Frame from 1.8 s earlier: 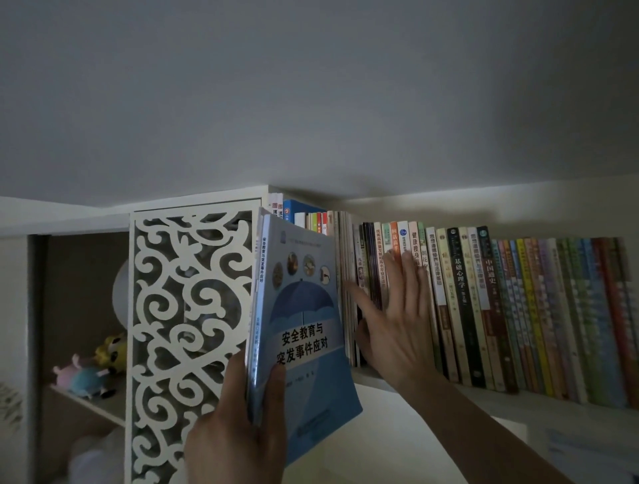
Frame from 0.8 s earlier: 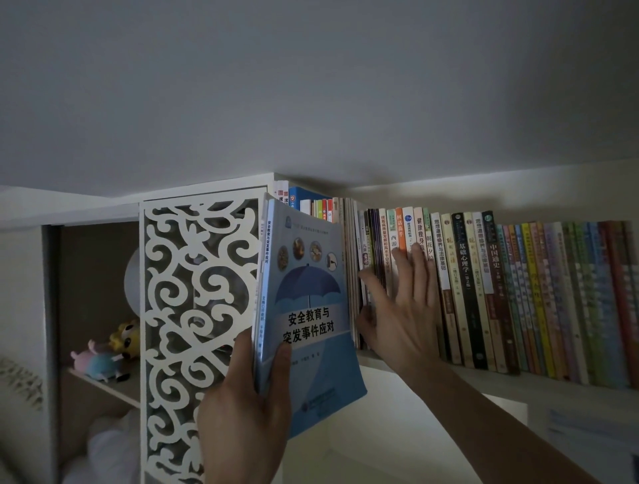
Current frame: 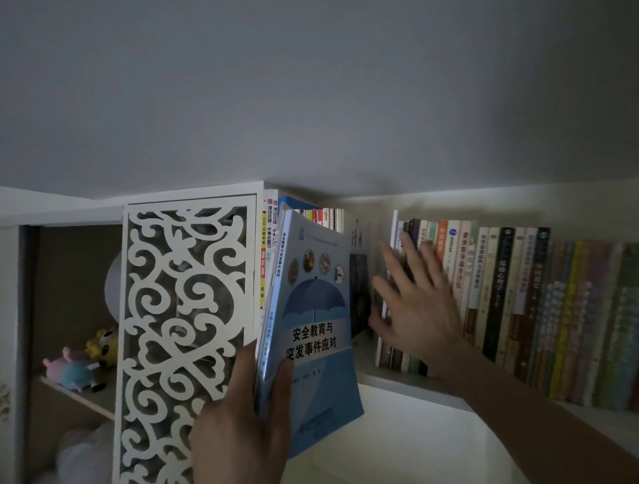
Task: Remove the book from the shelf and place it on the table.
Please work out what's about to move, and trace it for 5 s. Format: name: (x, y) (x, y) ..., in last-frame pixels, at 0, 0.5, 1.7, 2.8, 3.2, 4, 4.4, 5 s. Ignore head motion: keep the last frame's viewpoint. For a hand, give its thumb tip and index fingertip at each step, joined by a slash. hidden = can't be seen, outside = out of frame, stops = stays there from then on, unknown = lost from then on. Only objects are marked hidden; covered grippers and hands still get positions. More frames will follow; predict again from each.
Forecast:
blue book with umbrella cover: (312, 334) (355, 287) (376, 251) (349, 247) (353, 246) (360, 284) stops
white magazines with red title: (272, 284) (345, 238) (370, 251) (343, 242) (348, 240) (351, 283) stops
bunch of thin colorful books: (589, 324) (605, 329) (592, 337) (592, 337) (592, 337) outside outside outside
bunch of cream and dark paperbacks: (469, 294) (490, 299) (462, 300) stops
left hand: (294, 367)/(275, 356) (333, 303)/(319, 281) (381, 319)/(365, 300) (368, 323)/(348, 272) (374, 312)/(356, 266) outside outside outside
right hand: (375, 309)/(384, 285) (384, 312)/(389, 276) (349, 263)/(383, 225) (355, 295)/(364, 265) (378, 300)/(384, 264) outside outside outside

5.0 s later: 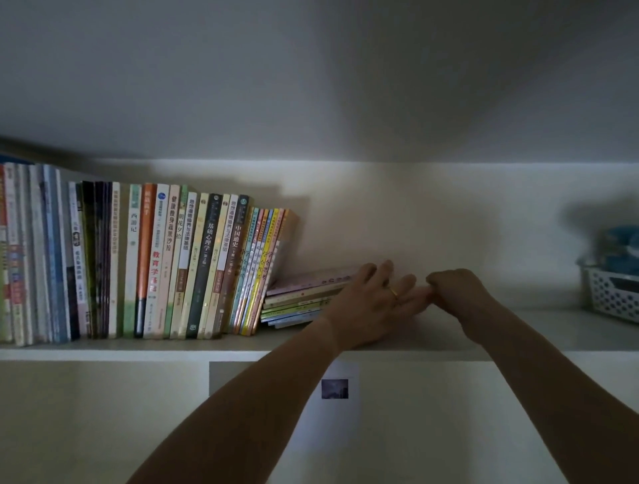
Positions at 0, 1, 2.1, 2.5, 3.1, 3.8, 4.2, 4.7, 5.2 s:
bunch of thin colorful books: (324, 294) (249, 268) (256, 270) (255, 271) (268, 296) (220, 219) (243, 261) stops
thin white and red book: hidden (284, 248) (286, 269) (287, 270) (305, 264) (247, 297) (275, 283) (306, 257) (291, 273)
left hand: (397, 300)/(417, 284) (221, 281)/(205, 235) (257, 238)/(259, 198) (271, 232)/(265, 202) (286, 232)/(273, 216) (247, 213)/(226, 158) (276, 199)/(261, 131) (279, 287)/(279, 242) (247, 306)/(245, 263)
right hand: (429, 285)/(428, 286) (228, 297)/(280, 249) (269, 247)/(279, 202) (274, 271)/(287, 210) (297, 280)/(304, 247) (283, 280)/(277, 254) (343, 273)/(328, 253) (305, 285)/(316, 247) (279, 295)/(286, 259)

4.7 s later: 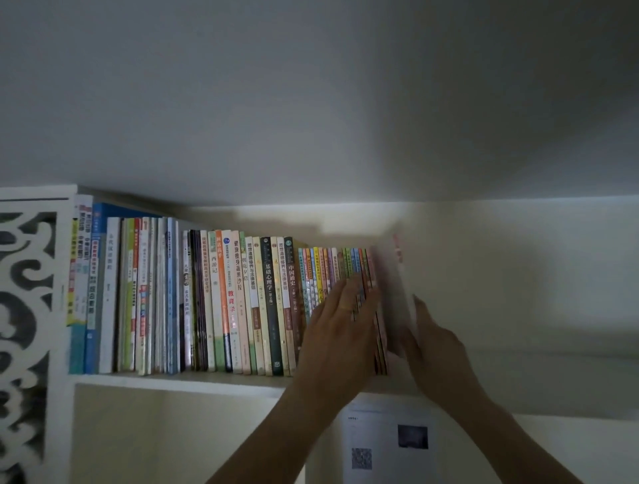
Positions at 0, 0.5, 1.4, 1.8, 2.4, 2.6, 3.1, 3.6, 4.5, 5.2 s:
thin white and red book: (397, 297) (381, 312) (373, 310) (373, 310) (373, 310) (373, 310) (373, 310) hidden hidden hidden
left hand: (374, 327)/(373, 283) (342, 345)/(337, 302) (277, 331)/(270, 289) (224, 333)/(225, 292) (197, 358)/(203, 303) (192, 353)/(199, 301) (163, 349)/(169, 296) (141, 361)/(146, 302) (102, 342)/(104, 299) (119, 360)/(109, 308)
right hand: (398, 325)/(405, 287) (370, 335)/(373, 298) (274, 321)/(295, 271) (270, 341)/(258, 292) (208, 345)/(213, 292) (218, 354)/(211, 297) (176, 296)/(186, 264) (158, 305)/(153, 265) (123, 324)/(126, 286) (107, 333)/(122, 282)

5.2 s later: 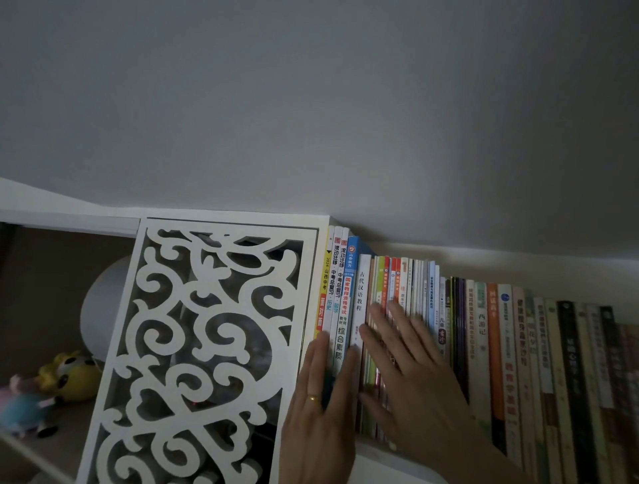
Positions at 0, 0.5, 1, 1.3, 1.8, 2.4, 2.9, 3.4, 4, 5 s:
thin brown booklet: hidden hidden hidden (372, 344) (372, 344) (373, 340) (384, 340) (382, 312) (407, 373) (503, 417)
left hand: (356, 420)/(354, 356) (386, 465)/(354, 371) (357, 327)/(354, 299) (375, 263)/(375, 250) (374, 267)/(376, 253) (374, 266)/(371, 259) (398, 284)/(378, 260) (383, 337)/(364, 324) (385, 396)/(371, 342) (435, 361)/(440, 324)
right hand: (361, 389)/(369, 328) (354, 402)/(373, 328) (381, 305)/(402, 256) (369, 281)/(380, 262) (374, 283)/(385, 263) (378, 288)/(399, 272) (415, 299)/(444, 260) (438, 357)/(451, 314) (449, 366)/(455, 310) (457, 361)/(459, 335)

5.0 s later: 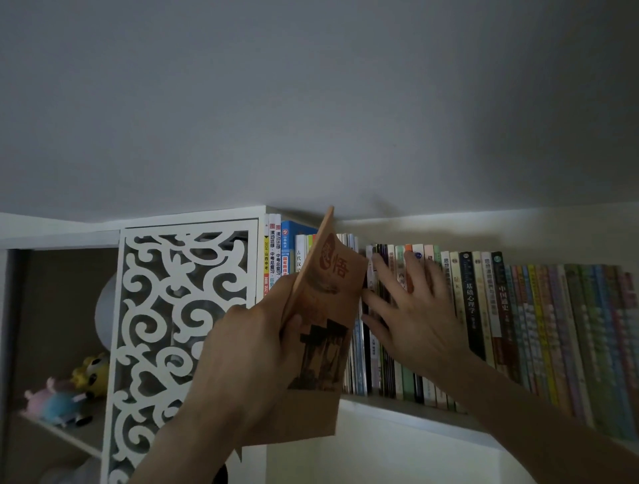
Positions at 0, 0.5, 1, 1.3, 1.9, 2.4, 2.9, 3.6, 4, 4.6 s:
thin brown booklet: (315, 339) (324, 335) (335, 327) (360, 312) (368, 278) (363, 268) (366, 273) (362, 316) stops
bunch of thin colorful books: (577, 344) (577, 344) (577, 344) (597, 304) (596, 337) (596, 337) (596, 337) outside outside (537, 300)
thin white and red book: hidden hidden hidden hidden hidden hidden hidden outside outside (634, 303)
bunch of cream and dark paperbacks: (444, 299) (436, 345) (444, 338) (457, 338) (453, 338) (455, 324) stops
left hand: (299, 310)/(308, 282) (311, 309)/(318, 288) (324, 300)/(325, 285) (349, 280)/(348, 272) (389, 314)/(355, 275) (402, 332)/(358, 283) (417, 340)/(377, 293) outside outside outside/(525, 276)
right hand: (370, 314)/(375, 293) (365, 279)/(376, 274) (365, 262)/(380, 264) (380, 277)/(381, 246) (369, 267)/(378, 240) (365, 272)/(364, 241) (403, 320)/(397, 280) outside outside (588, 298)/(586, 257)

